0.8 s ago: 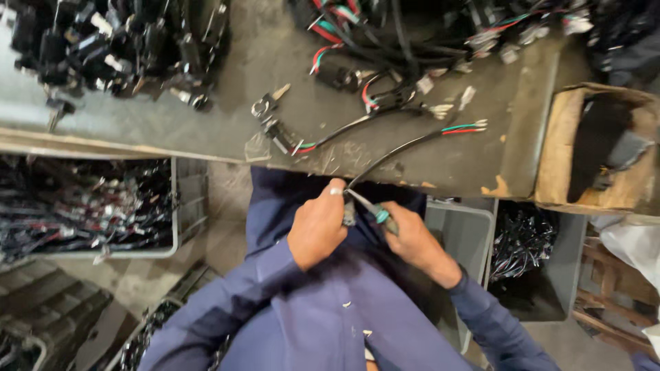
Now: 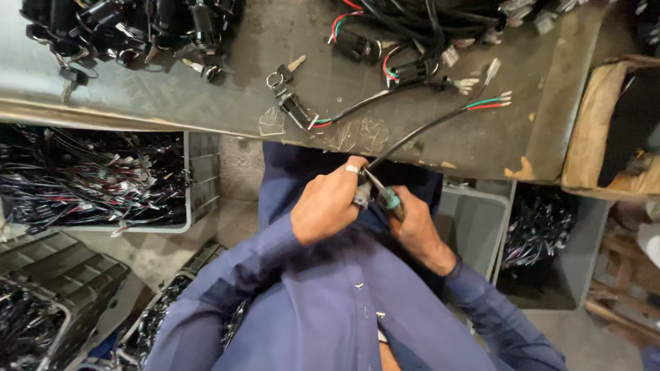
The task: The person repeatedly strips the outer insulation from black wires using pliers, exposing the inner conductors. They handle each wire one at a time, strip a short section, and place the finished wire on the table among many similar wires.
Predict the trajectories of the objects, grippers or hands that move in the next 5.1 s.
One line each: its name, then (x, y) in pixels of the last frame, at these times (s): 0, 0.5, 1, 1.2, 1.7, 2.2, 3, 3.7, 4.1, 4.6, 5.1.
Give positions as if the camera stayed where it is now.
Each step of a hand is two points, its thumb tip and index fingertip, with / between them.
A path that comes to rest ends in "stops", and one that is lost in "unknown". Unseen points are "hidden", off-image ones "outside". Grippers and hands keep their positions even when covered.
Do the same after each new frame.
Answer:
teal-handled needle-nose pliers: (388, 198) (394, 197) (430, 185) (424, 124) (429, 104) (429, 104) (429, 104) (429, 104) (429, 104) (429, 104) (439, 124)
ignition switch with black cable: (400, 144) (420, 160) hidden hidden hidden hidden hidden hidden hidden hidden hidden
ignition switch with black cable and keys: (349, 111) (349, 111) (349, 111) (349, 111) (416, 173) (460, 182) (436, 186) (438, 161) (418, 117) (451, 172) (403, 106)
left hand: (359, 196)/(366, 164) (375, 214)/(390, 169) (256, 96)/(251, 47) (266, 134)/(297, 75) (372, 208)/(385, 191) (396, 221)/(403, 205) (375, 197)/(384, 167) (377, 196)/(392, 160) (370, 161)/(374, 139) (402, 197)/(405, 169) (363, 150)/(364, 146)
right hand: (393, 208)/(388, 189) (377, 199)/(376, 180) (410, 185)/(427, 170) (423, 159)/(441, 125) (534, 90)/(480, 82) (644, 110)/(602, 111) (394, 190)/(402, 177) (389, 177)/(407, 134) (378, 193)/(378, 162) (395, 200)/(391, 184) (429, 142)/(457, 111)

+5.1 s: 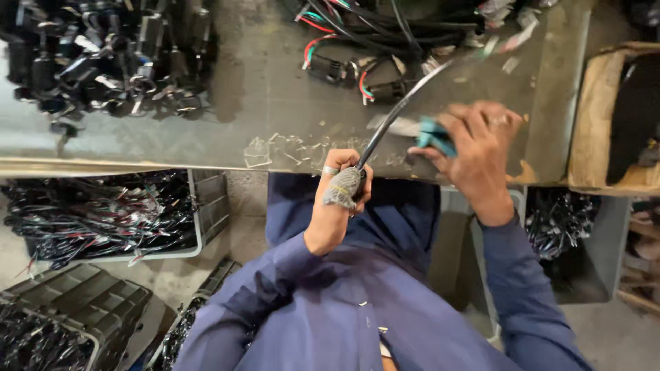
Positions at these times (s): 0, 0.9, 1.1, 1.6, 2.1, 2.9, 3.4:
teal-handled needle-nose pliers: (429, 134) (402, 204) (396, 208) (394, 205) (397, 212) (385, 210) (380, 213)
ignition switch with black cable and keys: (390, 120) (385, 190) (376, 148) (374, 150) (374, 156) stops
left hand: (355, 170)/(356, 164) (364, 216)/(373, 186) (357, 215)/(360, 185) (360, 206)/(358, 198) (356, 210)/(356, 194) (341, 215)/(341, 191) (341, 215)/(342, 189)
right hand: (421, 153)/(445, 120) (409, 219)/(396, 189) (407, 226)/(394, 189) (408, 217)/(396, 191) (402, 221)/(391, 198) (392, 221)/(392, 206) (382, 228)/(384, 209)

